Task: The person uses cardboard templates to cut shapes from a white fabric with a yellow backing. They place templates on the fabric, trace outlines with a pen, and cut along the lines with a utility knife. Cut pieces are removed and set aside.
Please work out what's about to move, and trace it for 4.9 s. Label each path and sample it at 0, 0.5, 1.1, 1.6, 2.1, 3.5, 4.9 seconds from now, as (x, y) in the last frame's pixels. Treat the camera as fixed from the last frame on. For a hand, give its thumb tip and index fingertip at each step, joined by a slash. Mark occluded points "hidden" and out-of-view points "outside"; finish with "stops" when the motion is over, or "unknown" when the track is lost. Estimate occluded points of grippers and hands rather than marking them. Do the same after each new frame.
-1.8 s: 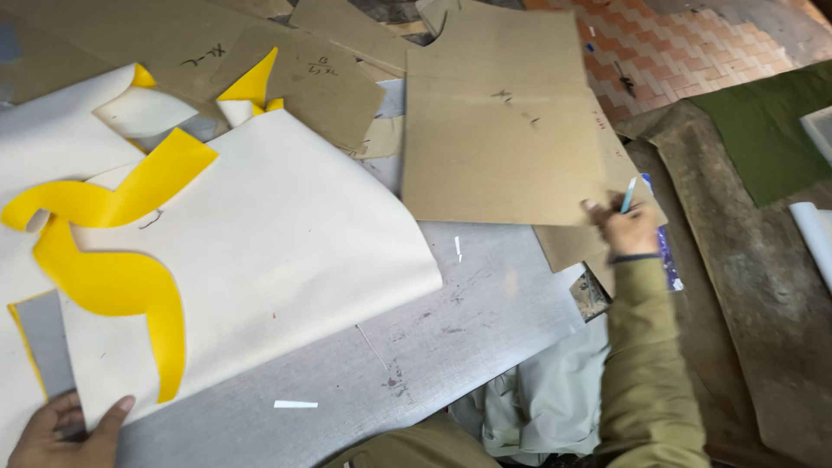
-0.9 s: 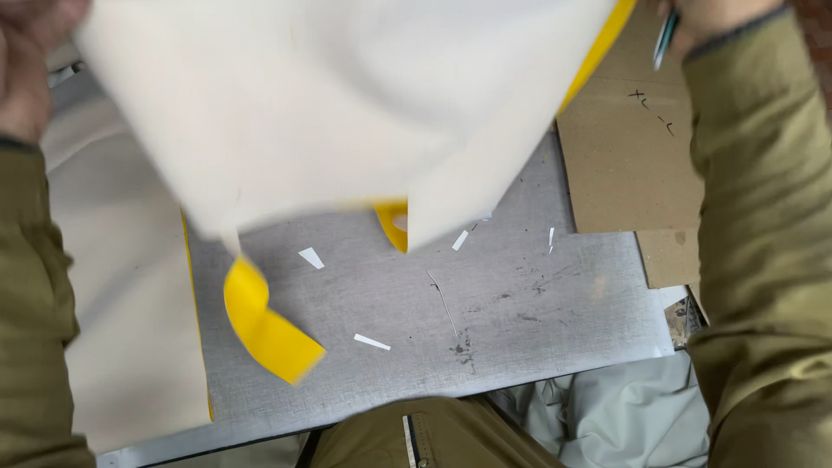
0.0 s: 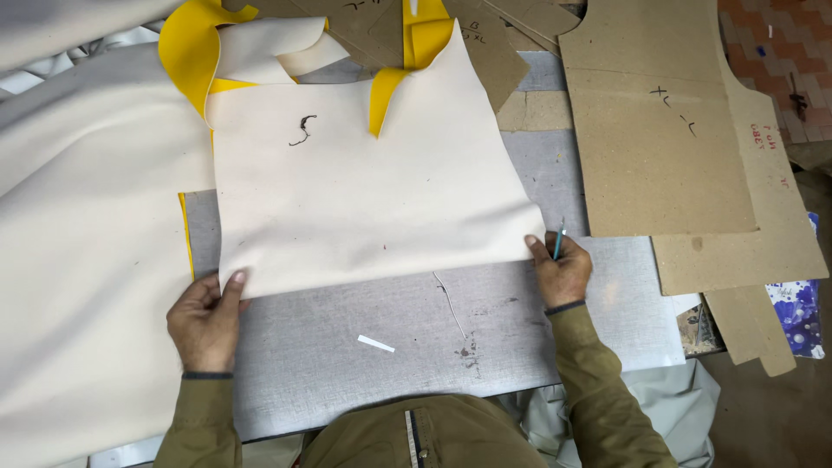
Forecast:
white fabric sheet with yellow backing and black mark: (370, 189) (366, 226) (367, 221) (358, 197) (350, 209) stops
teal utility knife: (558, 244) (561, 275) (559, 268) (579, 239) stops
small tapered cardboard template: (484, 52) (484, 52) (484, 52) (481, 30) outside (456, 220) (454, 211)
left hand: (235, 276)/(231, 279) (237, 328)/(223, 327) (304, 300)/(291, 295) (449, 174)/(445, 114) (438, 230)/(434, 194) (448, 317)/(408, 233) (436, 312)/(427, 271)
right hand: (530, 238)/(537, 241) (526, 273)/(538, 270) (531, 271)/(540, 264) (498, 101)/(532, 59) (581, 28)/(592, 21) (498, 296)/(503, 263) (495, 297)/(497, 277)

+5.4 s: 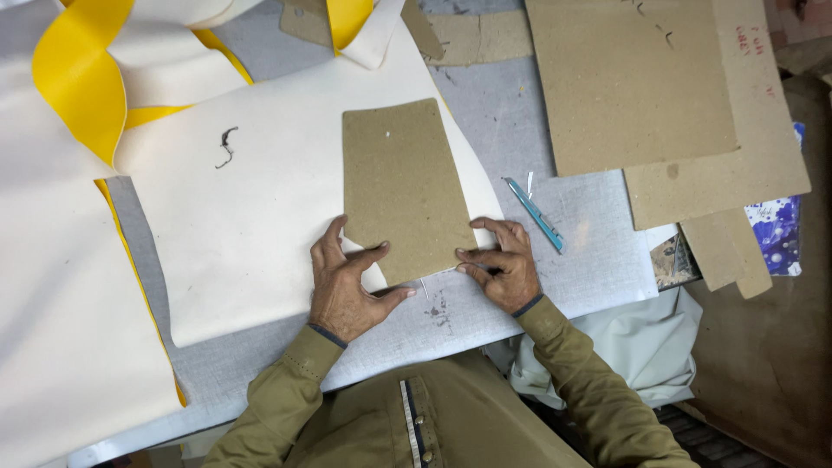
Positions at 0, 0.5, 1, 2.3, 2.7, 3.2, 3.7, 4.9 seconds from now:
teal utility knife: (534, 216) (502, 199) hidden (464, 107) (481, 193) (506, 309) (331, 154) (317, 269)
small tapered cardboard template: (407, 190) (408, 199) (422, 201) (417, 202) (413, 206) (418, 203) (448, 212) (427, 202)
left hand: (407, 294)/(384, 252) (397, 274)/(421, 166) (405, 278)/(432, 174) (428, 246)/(437, 140) (426, 249)/(429, 128) (420, 238)/(428, 139) (386, 154)/(439, 144) (375, 221)/(392, 161)
right hand: (458, 271)/(460, 253) (518, 217)/(524, 195) (421, 134)/(401, 116) (471, 125)/(471, 112) (446, 131)/(444, 112) (503, 330)/(491, 312) (370, 178)/(373, 153) (389, 279)/(366, 258)

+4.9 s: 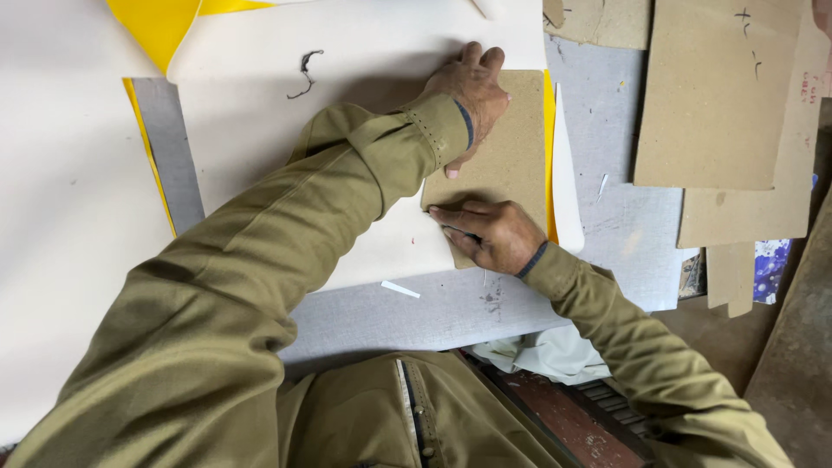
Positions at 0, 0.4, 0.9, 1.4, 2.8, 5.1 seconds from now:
teal utility knife: (465, 234) (440, 218) (453, 272) (571, 226) (719, 156) (667, 211)
small tapered cardboard template: (494, 162) (485, 154) (487, 156) (503, 143) outside outside
left hand: (443, 173)/(474, 108) (436, 161)/(458, 103) (437, 155)/(480, 93) (456, 144)/(462, 57) (433, 130)/(425, 67) outside
right hand: (455, 240)/(439, 214) (435, 221)/(414, 197) (449, 278)/(449, 251) (545, 237)/(579, 208) (707, 166)/(710, 142) (640, 192)/(632, 191)

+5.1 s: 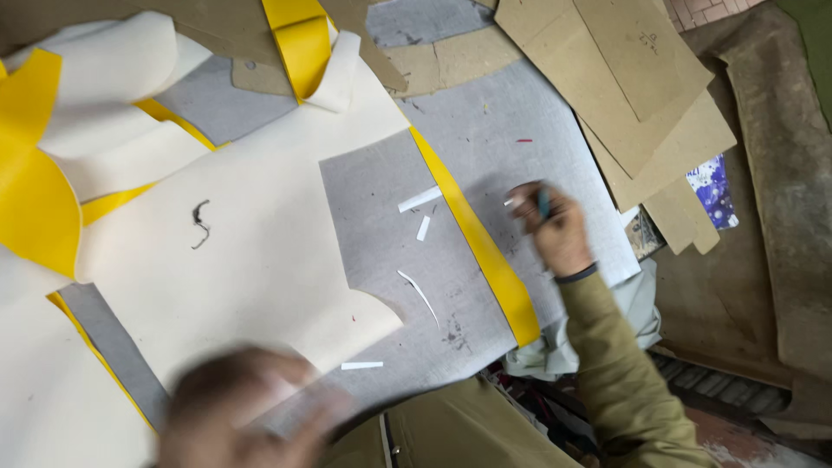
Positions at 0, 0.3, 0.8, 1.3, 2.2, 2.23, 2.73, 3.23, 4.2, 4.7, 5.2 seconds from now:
white fabric sheet with yellow backing and black mark: (247, 254) (247, 254) (247, 254) (224, 270) (320, 278) (325, 282) (490, 253) (480, 249) (486, 244) (796, 237) (292, 254)
teal utility knife: (543, 203) (531, 216) (548, 284) (727, 81) (445, 342) (452, 339) (615, 266) (580, 275) (569, 273) (571, 250) (572, 225)
tapered yellow and white fabric strip: (481, 241) (481, 241) (535, 245) (690, 118) (632, 80) stops
left hand: (36, 195)/(27, 183) (459, 373)/(463, 364) (487, 209)/(513, 180) (389, 364)/(374, 310) (401, 388)/(373, 326) (407, 391)/(374, 327) (364, 345)/(359, 259) (330, 423)/(308, 399) (413, 175)/(385, 148) (630, 139)/(611, 68) (2, 358)/outside
right hand: (513, 198)/(510, 198) (530, 227)/(535, 213) (523, 302)/(534, 284) (694, 71)/(699, 70) (397, 356)/(424, 287) (407, 349)/(432, 284) (570, 271)/(589, 246) (547, 280)/(546, 274) (552, 266)/(551, 253) outside (538, 232)/(565, 203)

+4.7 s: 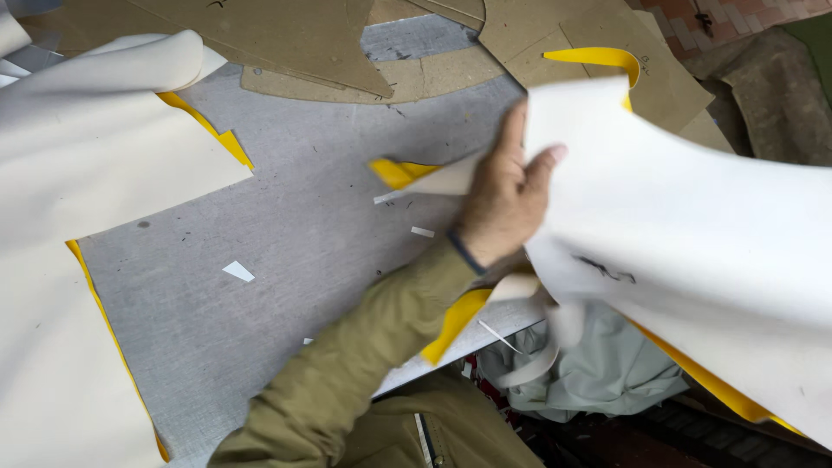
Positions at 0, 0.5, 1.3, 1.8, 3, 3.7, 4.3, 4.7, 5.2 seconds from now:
white fabric sheet with yellow backing and black mark: (676, 227) (276, 241) (246, 144) (265, 16) (297, 267) stops
teal utility knife: (541, 273) (541, 248) (549, 81) hidden (459, 138) (442, 70) (427, 293) (428, 323) (519, 287)
curved cardboard collar template: (422, 78) (422, 78) (422, 78) (422, 78) (422, 78) (377, 111) (394, 241) (376, 292) (369, 289)
left hand: (551, 151)/(531, 95) (29, 302)/outside (102, 319)/(68, 305) (43, 316)/outside (285, 386)/(267, 351) (297, 379)/(273, 343) (243, 373)/(249, 323) (290, 383)/(270, 321) (270, 355)/(257, 309)
right hand: (776, 283)/(815, 274) (508, 252)/(535, 228) (550, 83)/(538, 78) unknown

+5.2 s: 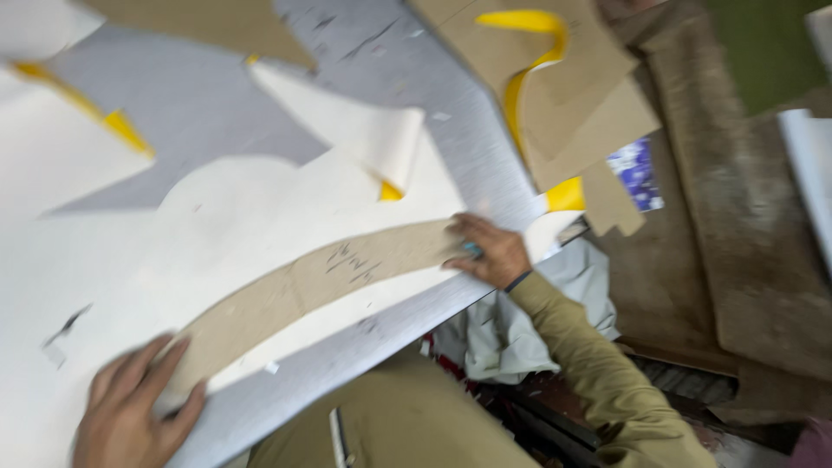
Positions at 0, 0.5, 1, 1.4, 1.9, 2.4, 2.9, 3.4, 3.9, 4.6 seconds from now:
teal utility knife: (471, 248) (482, 249) (480, 245) (482, 242) (485, 254) (492, 251) (493, 260) (481, 245) (485, 261) (491, 264)
curved cardboard collar template: (309, 277) (311, 276) (294, 283) (291, 292) (241, 332) (259, 320) (333, 273) (342, 256) (322, 291) (244, 345)
left hand: (203, 357)/(178, 308) (187, 396)/(163, 363) (179, 400)/(150, 368) (183, 404)/(156, 373) (186, 410)/(153, 374) (307, 375)/(278, 317) (398, 269)/(429, 248) (434, 251)/(462, 231) (285, 347)/(274, 311) (218, 395)/(190, 362)
right hand: (445, 269)/(451, 227) (456, 271)/(467, 230) (458, 267)/(472, 219) (459, 272)/(467, 229) (461, 274)/(461, 242) (474, 272)/(481, 238) (492, 250)/(498, 225) (478, 250)/(479, 229) (465, 274)/(480, 242) (449, 272)/(465, 243)

